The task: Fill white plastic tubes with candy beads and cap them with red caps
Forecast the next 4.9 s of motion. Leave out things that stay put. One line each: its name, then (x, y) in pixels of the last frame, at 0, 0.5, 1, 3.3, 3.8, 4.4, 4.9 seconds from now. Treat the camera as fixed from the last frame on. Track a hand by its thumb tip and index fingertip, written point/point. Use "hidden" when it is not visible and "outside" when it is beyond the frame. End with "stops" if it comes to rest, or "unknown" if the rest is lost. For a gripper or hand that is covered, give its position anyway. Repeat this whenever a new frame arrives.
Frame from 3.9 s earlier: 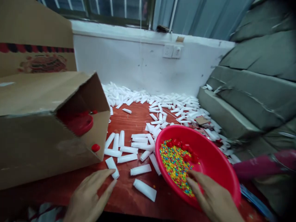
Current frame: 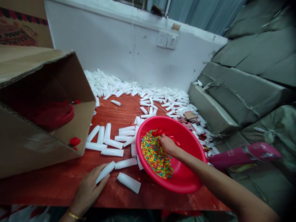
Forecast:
white plastic tube: (105, 172) (108, 167) (149, 147) hidden hidden hidden hidden
white plastic tube: (129, 183) (129, 183) (129, 183) (129, 183) (117, 158) (147, 145) (150, 150)
red cap: hidden (156, 142) (162, 145) hidden hidden hidden hidden
red cap: hidden hidden hidden hidden (161, 146) (162, 145) (164, 150)
left hand: (108, 174)/(108, 164) (112, 169)/(114, 157) (152, 152)/(153, 142) (105, 198)/(109, 180) (122, 159)/(124, 153) (151, 141)/(150, 140) (155, 157)/(161, 144)
right hand: (163, 143)/(159, 143) (154, 147)/(153, 140) (161, 149)/(157, 141) (164, 150)/(160, 150) (161, 152)/(159, 142) (160, 150)/(157, 142) (163, 146)/(160, 152)

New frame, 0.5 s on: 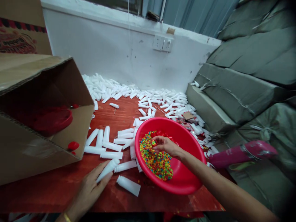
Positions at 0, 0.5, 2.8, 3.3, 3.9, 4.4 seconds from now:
white plastic tube: (107, 170) (149, 149) hidden hidden hidden hidden
white plastic tube: (129, 186) (129, 186) (129, 186) (116, 161) (145, 146) (149, 152)
red cap: (154, 144) (160, 146) hidden hidden hidden hidden
left hand: (111, 172)/(113, 160) (150, 154)/(152, 144) (104, 202)/(108, 183) (121, 162)/(123, 156) (149, 143)/(148, 141) (153, 159)/(159, 146)
right hand: (153, 149)/(152, 142) (160, 151)/(156, 142) (164, 152)/(160, 151) (159, 153)/(158, 144) (159, 152)/(156, 143) (161, 147)/(159, 153)

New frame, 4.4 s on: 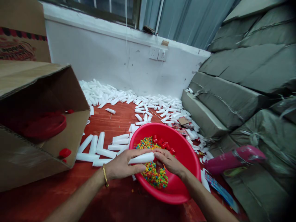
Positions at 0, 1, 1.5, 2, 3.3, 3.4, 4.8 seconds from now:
white plastic tube: (142, 158) (143, 169) hidden hidden hidden hidden hidden
white plastic tube: (114, 174) (114, 174) (114, 174) (114, 174) (136, 151) (137, 152) (142, 159)
red cap: (156, 158) (153, 164) hidden hidden hidden hidden hidden
left hand: (145, 166)/(152, 152) (146, 174)/(149, 163) unknown
right hand: (154, 153)/(152, 160) (151, 162)/(158, 170) (156, 141)/(154, 141) (149, 155)/(146, 154) (152, 158)/(150, 149) (151, 159)/(148, 150) (154, 153)/(150, 154)

